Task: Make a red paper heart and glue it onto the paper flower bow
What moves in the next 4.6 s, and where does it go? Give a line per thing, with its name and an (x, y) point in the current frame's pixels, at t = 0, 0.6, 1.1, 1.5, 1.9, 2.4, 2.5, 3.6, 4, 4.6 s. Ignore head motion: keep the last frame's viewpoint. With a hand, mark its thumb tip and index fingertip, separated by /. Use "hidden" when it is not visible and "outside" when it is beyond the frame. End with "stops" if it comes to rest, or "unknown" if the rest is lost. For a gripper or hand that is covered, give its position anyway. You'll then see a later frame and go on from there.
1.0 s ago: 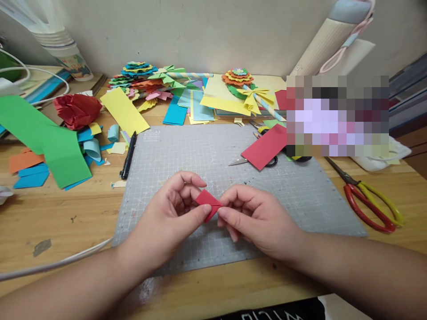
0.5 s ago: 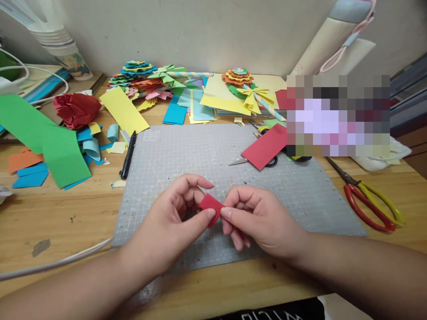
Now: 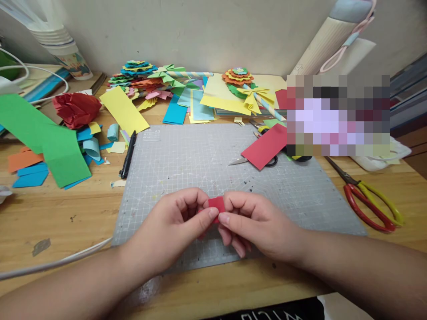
left hand: (221, 209)/(214, 220) (219, 205)/(207, 216) (222, 208)/(209, 216) (224, 213)/(214, 218) (220, 208)/(215, 216) (221, 213)/(212, 222) (221, 214)/(210, 222) (225, 215)/(210, 223) (222, 213)/(215, 229) (225, 215)/(217, 225)
right hand: (217, 216)/(227, 230) (220, 206)/(231, 222) (215, 212)/(225, 230) (219, 207)/(226, 224) (218, 207)/(225, 226) (218, 213)/(229, 231) (218, 214)/(229, 232) (218, 213)/(229, 230) (221, 216)/(231, 231) (223, 216)/(236, 231)

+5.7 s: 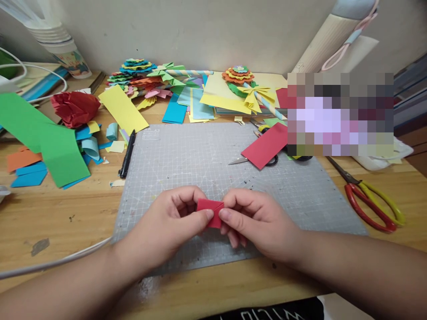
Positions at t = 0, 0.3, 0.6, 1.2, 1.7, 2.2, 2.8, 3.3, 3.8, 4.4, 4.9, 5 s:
small folded red paper heart: (211, 212) (213, 215) (215, 220) (215, 229) (216, 232) (215, 159) (211, 165) (208, 167) (213, 170) (214, 167) (206, 172) (210, 183)
left hand: (219, 212)/(206, 220) (221, 215)/(208, 224) (222, 219)/(209, 230) (221, 229)/(213, 236) (220, 236)/(217, 242) (218, 161)/(207, 169) (211, 168)/(202, 180) (212, 167)/(203, 178) (214, 170)/(199, 184) (211, 165)/(199, 174) (202, 170)/(206, 171) (205, 177)/(211, 173)
right hand: (218, 212)/(226, 225) (221, 211)/(232, 228) (221, 215)/(232, 230) (223, 224)/(230, 242) (223, 233)/(235, 247) (206, 168)/(203, 188) (213, 167)/(209, 189) (207, 173)/(210, 195) (207, 180)/(212, 194) (209, 176)/(220, 197) (215, 158)/(203, 188) (210, 171)/(207, 192)

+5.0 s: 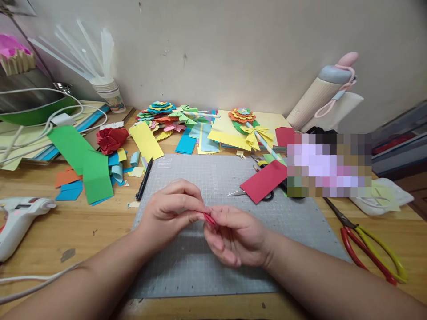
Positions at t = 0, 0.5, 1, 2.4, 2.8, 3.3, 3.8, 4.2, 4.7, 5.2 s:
small folded red paper heart: (209, 220) (208, 203) (209, 201) (211, 222) (211, 223) (211, 226) (210, 228) (212, 224) (210, 218) (213, 204)
left hand: (206, 214)/(211, 213) (213, 208)/(202, 214) (211, 208)/(203, 214) (210, 209)/(209, 216) (211, 213)/(208, 219) (211, 216)/(208, 219) (211, 215)/(202, 222) (210, 210)/(202, 226) (209, 207)/(202, 221) (208, 202)/(203, 210)
right hand: (211, 209)/(207, 226) (209, 205)/(213, 220) (209, 203)/(213, 218) (212, 213)/(219, 231) (212, 213)/(221, 231) (212, 217)/(222, 233) (211, 219)/(221, 235) (212, 212)/(218, 229) (212, 208)/(217, 226) (213, 202)/(214, 217)

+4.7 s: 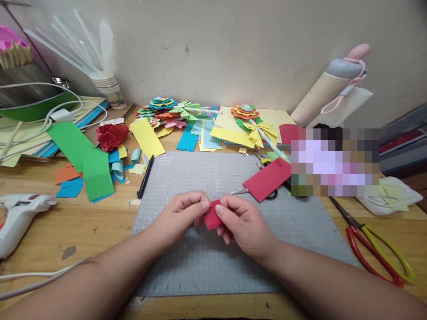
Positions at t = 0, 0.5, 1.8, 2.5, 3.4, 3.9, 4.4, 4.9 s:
small folded red paper heart: (213, 216) (216, 201) (216, 208) (215, 207) (210, 218) (216, 208) (214, 207) (212, 215)
left hand: (212, 205)/(205, 219) (211, 200)/(206, 208) (211, 208)/(205, 215) (211, 206)/(202, 214) (209, 202)/(200, 216) (209, 204)/(209, 196) (210, 203)/(204, 205) (213, 205)/(204, 210)
right hand: (215, 206)/(220, 225) (217, 200)/(217, 215) (215, 207)/(219, 224) (215, 205)/(223, 224) (207, 215)/(209, 230) (216, 202)/(225, 221) (215, 204)/(215, 208) (207, 212)/(213, 224)

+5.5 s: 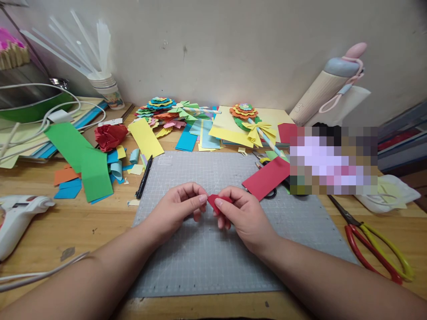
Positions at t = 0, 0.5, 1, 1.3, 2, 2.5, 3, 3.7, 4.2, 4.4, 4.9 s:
left hand: (210, 197)/(206, 203) (212, 210)/(203, 225) (212, 200)/(205, 205) (212, 202)/(207, 211) (210, 202)/(210, 204) (209, 206)/(207, 216) (208, 196)/(205, 207) (210, 205)/(208, 223) (209, 203)/(203, 220) (207, 198)/(197, 215) (209, 200)/(204, 211)
right hand: (215, 199)/(218, 207) (211, 207)/(217, 214) (215, 203)/(220, 209) (211, 205)/(218, 213) (215, 201)/(220, 211) (214, 205)/(219, 214) (217, 198)/(222, 208) (212, 204)/(220, 214) (211, 205)/(215, 212) (209, 207)/(209, 212) (214, 204)/(219, 215)

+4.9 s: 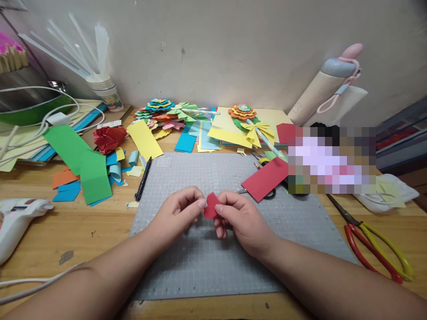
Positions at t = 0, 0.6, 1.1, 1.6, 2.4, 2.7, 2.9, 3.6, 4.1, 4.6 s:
small folded red paper heart: (211, 206) (215, 211) (211, 199) (213, 218) (207, 203) (205, 203) (203, 203) (200, 205) stops
left hand: (208, 201)/(203, 212) (209, 207)/(209, 206) (208, 200)/(199, 203) (210, 209)/(207, 207) (212, 200)/(203, 208) (213, 201)/(205, 207) (213, 203)/(205, 208) (208, 204)/(202, 210) stops
right hand: (213, 206)/(218, 216) (214, 202)/(216, 216) (211, 202)/(213, 209) (212, 208)/(210, 225) (210, 202)/(213, 207) (211, 201)/(215, 206) (212, 201)/(215, 205) (214, 200)/(216, 202) (215, 204)/(214, 207) (212, 209)/(211, 211)

